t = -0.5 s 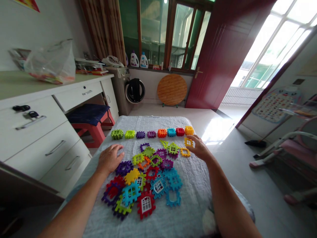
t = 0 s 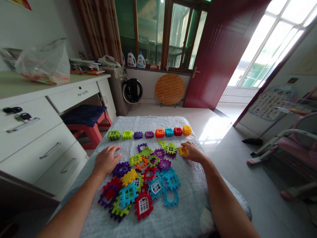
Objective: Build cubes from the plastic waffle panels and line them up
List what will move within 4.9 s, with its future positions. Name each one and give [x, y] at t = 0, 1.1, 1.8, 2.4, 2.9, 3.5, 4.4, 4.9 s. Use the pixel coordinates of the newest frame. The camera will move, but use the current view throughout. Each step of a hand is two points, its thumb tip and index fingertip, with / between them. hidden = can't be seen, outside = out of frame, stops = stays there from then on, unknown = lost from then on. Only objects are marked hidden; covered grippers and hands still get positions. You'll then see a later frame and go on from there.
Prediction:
yellow frame panel: [184, 151] [186, 129] [188, 127] [188, 127] hidden hidden hidden hidden
yellow frame panel: [183, 153] [186, 131] hidden hidden hidden hidden hidden hidden
green window panel: [171, 149] [171, 149] [171, 149] [182, 147] [183, 148] [183, 148] [183, 148] [184, 146]
green frame panel: [154, 161] [154, 161] [154, 161] [154, 161] [154, 161] [168, 150] [183, 145] [184, 144]
right hand: [183, 156]/[180, 147] [189, 131]/[185, 126] [173, 154]/[169, 146] [185, 152]/[181, 144] [158, 165]/[153, 160] [169, 149]/[167, 144] [184, 150]/[183, 142] [183, 149]/[183, 140]

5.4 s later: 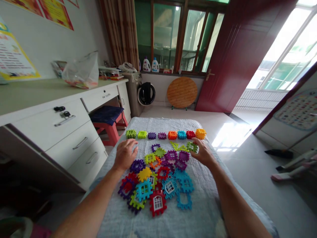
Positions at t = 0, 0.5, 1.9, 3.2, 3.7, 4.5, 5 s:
green window panel: [193, 147] [166, 159] [135, 149] [131, 131] [131, 131] hidden hidden
green frame panel: [193, 147] [166, 158] [135, 148] [131, 130] stops
solid green panel: [160, 152] [160, 152] [160, 152] [160, 152] [160, 152] [150, 143] [141, 148]
left hand: [137, 147]/[139, 144] [167, 167]/[170, 152] [136, 154]/[135, 146] [129, 137]/[133, 130] [150, 157]/[150, 150] [147, 141]/[148, 143] [142, 153]/[141, 146]
right hand: [191, 151]/[191, 139] [168, 166]/[166, 145] [195, 148]/[194, 141] stops

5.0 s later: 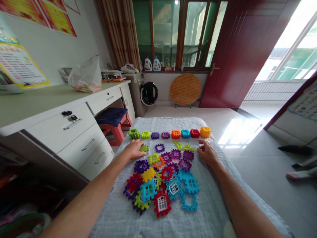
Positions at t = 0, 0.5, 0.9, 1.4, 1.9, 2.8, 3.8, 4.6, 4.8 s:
solid green panel: [144, 148] [131, 132] [134, 131] stops
lime window panel: [154, 158] [154, 158] [154, 158] [154, 158] [154, 158] [147, 132] stops
dark purple frame panel: [142, 165] [142, 165] [142, 165] [142, 165] [142, 165] [142, 165] [142, 165] [142, 157] [141, 154]
dark purple waffle panel: hidden hidden hidden hidden hidden hidden [141, 168] [142, 158] [144, 158]
left hand: [146, 154]/[144, 147] [132, 136]/[132, 129] [132, 136]/[135, 128] [131, 136]/[136, 128] [144, 149]/[147, 147] [145, 137]/[148, 130] [148, 153]/[153, 149] [143, 161]/[144, 150] [142, 154]/[139, 145]
right hand: [199, 149]/[197, 142] [199, 149]/[197, 142] [199, 149]/[197, 143] [199, 149]/[197, 143] [199, 149]/[197, 143] [199, 149]/[197, 143] [197, 149]/[194, 143] [194, 152]/[190, 146] [194, 152]/[190, 147]

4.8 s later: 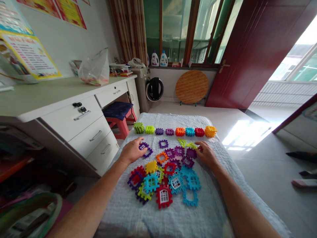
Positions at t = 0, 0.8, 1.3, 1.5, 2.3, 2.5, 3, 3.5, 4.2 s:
dark purple frame panel: [145, 148] [148, 148] [150, 149] [150, 149] [155, 145] [153, 144] [141, 147] [142, 147] [160, 129]
dark purple waffle panel: [148, 153] [147, 150] [142, 150] [142, 151] [140, 153] [139, 153] [141, 149] [142, 149] [160, 130]
left hand: [146, 148]/[144, 140] [150, 152]/[150, 141] [145, 154]/[145, 144] [152, 155]/[153, 148] [153, 151]/[155, 144] [152, 149]/[153, 142] [141, 152]/[140, 147] [142, 153]/[142, 146] [158, 133]/[161, 128]

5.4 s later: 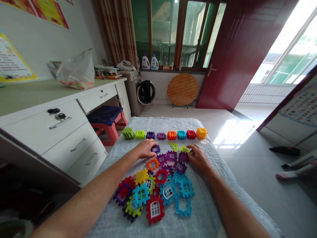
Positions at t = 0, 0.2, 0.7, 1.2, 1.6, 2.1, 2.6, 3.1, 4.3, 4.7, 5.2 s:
dark purple frame panel: [155, 149] [155, 145] [147, 152] stops
magenta window panel: [161, 159] [161, 159] [161, 159] [161, 159] [161, 159] [162, 159] [163, 155] [164, 154] [171, 152] [169, 153] [168, 155]
magenta frame panel: [171, 156] [171, 156] [171, 156] [171, 154] [171, 152] [169, 152] [167, 153] [165, 153] [172, 153] [169, 155] [168, 156]
left hand: [155, 155]/[157, 148] [154, 149]/[157, 146] [145, 151]/[149, 148] [138, 156]/[140, 152] stops
right hand: [189, 154]/[185, 148] [190, 154]/[186, 148] [190, 154]/[186, 148] [172, 161]/[170, 154] [173, 150]/[169, 148] [162, 166]/[159, 157] [164, 151]/[160, 152] [164, 159]/[162, 150] [171, 158]/[170, 147] [167, 161]/[167, 148] [167, 161]/[166, 151]

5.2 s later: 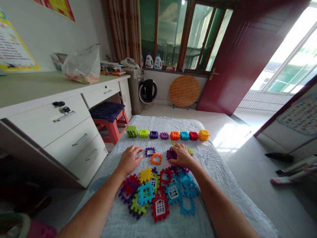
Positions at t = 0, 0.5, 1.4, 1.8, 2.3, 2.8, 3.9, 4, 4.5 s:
magenta window panel: [171, 155] [168, 138] [164, 134] stops
magenta frame panel: [171, 156] [168, 140] [164, 135] hidden hidden hidden hidden hidden hidden
orange frame panel: [157, 159] [157, 159] [157, 159] [157, 159] [160, 154] [175, 133] stops
solid magenta panel: [189, 157] [189, 157] [189, 157] [189, 157] [189, 157] [189, 157] [186, 154] [185, 153] [173, 157]
right hand: [170, 161]/[170, 151] [167, 146]/[166, 137] [164, 140]/[163, 135] [158, 150]/[159, 142] [161, 160]/[159, 151] [178, 137]/[175, 131] [189, 157]/[187, 159] [189, 155]/[186, 156] [176, 151]/[174, 149]

